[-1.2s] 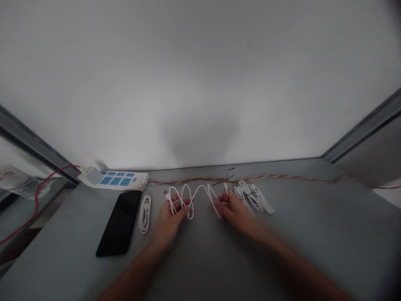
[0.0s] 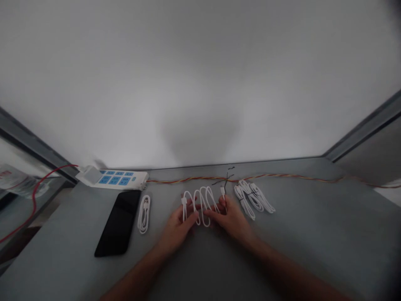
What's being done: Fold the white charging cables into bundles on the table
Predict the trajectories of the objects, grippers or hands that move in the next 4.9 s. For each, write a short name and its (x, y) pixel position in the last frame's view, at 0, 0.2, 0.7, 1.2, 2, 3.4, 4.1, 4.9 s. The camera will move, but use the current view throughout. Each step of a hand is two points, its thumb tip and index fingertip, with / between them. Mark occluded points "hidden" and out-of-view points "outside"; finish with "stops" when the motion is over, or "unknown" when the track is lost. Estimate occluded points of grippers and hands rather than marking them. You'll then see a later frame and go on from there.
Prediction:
white charging cable: (202, 205) (203, 201) (202, 205) (198, 204) (200, 199) (199, 195) (198, 195) (205, 211)
left hand: (198, 211)/(197, 198) (190, 203)/(192, 195) (197, 207)/(193, 205) (200, 212)/(193, 206) (196, 210)/(194, 204) (188, 204)/(182, 200) (189, 204)/(182, 202) (201, 215)/(204, 207)
right hand: (205, 209)/(221, 206) (207, 205)/(224, 205) (205, 210)/(221, 207) (205, 210)/(215, 212) (209, 203)/(226, 203) (214, 198)/(230, 198) (213, 200)/(228, 197) (205, 210)/(199, 211)

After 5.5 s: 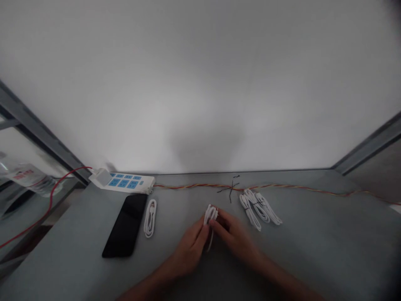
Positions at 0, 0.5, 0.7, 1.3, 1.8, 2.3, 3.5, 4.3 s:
white charging cable: (211, 218) (203, 217) (200, 217) (203, 217) (204, 219) (209, 220) (214, 218) (213, 217)
black twist tie: (231, 191) (231, 191) (230, 193) (213, 212) (210, 216) (201, 213) hidden hidden
right hand: (209, 220)/(204, 216) (228, 207)/(224, 201) (238, 204)/(232, 200) (220, 214)/(214, 213) (209, 217)/(206, 221) (208, 223)/(202, 231) (205, 226)/(210, 237) (206, 223)/(211, 237)

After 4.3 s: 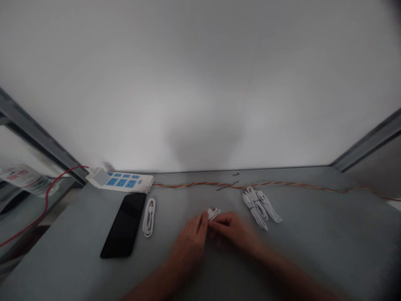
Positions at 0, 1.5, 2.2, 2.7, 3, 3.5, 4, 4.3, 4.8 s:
white charging cable: (212, 216) (211, 217) (239, 202) stops
white charging cable: (149, 217) (149, 217) (200, 217) (203, 216) (206, 220) stops
black twist tie: hidden (213, 220) (228, 210) (239, 203) stops
left hand: (203, 230)/(211, 212) (199, 217)/(194, 227) (193, 217)/(195, 205) (204, 224)/(203, 220) (204, 217)/(208, 215) (209, 226)/(205, 207) (209, 229)/(209, 212) stops
right hand: (205, 221)/(210, 236) (217, 220)/(218, 225) (216, 214)/(213, 212) (212, 217)/(210, 202) (210, 213)/(204, 207) (211, 217)/(215, 203) (209, 220)/(210, 217) (208, 218)/(205, 217) (207, 223)/(205, 219)

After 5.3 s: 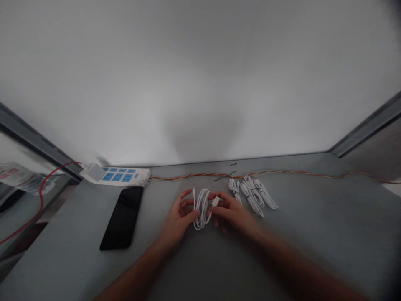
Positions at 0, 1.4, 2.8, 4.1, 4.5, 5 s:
white charging cable: (202, 209) (210, 205) (204, 208) (196, 191) (191, 193) (200, 191)
left hand: (200, 210)/(193, 191) (204, 227)/(217, 218) (201, 210)/(205, 207) (188, 195)/(188, 191) (178, 190)/(179, 188) (174, 187)/(168, 195)
right hand: (209, 208)/(207, 199) (205, 211)/(203, 212) (212, 216)/(208, 211) (216, 195)/(212, 200) (222, 208)/(225, 218) (256, 170)/(242, 171)

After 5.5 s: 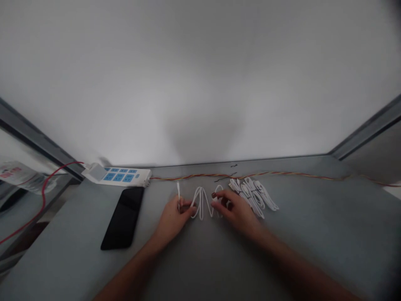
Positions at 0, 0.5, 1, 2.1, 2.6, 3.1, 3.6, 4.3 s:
white charging cable: (202, 202) (201, 204) (199, 204) (204, 192) stops
left hand: (196, 207)/(184, 207) (186, 204)/(178, 204) (184, 206)/(178, 207) (173, 189)/(175, 184) (186, 204)/(189, 201) (187, 206)/(190, 203) (187, 206)/(190, 203) (182, 199)/(184, 193)
right hand: (212, 202)/(212, 197) (212, 215)/(209, 213) (218, 208)/(215, 204) (221, 199)/(216, 193) (217, 204)/(215, 204) (218, 204)/(215, 203) (218, 204)/(215, 202) (220, 194)/(216, 190)

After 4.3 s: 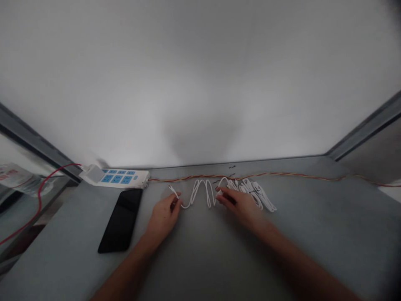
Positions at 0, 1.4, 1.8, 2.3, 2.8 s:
left hand: (181, 200)/(182, 194) (192, 201)/(188, 203) (180, 193)/(180, 194) (179, 194)/(179, 192) (175, 193)/(175, 191)
right hand: (218, 196)/(214, 191) (207, 206)/(216, 208) (215, 193)/(219, 186) (222, 188)/(218, 190) (223, 186)/(227, 189)

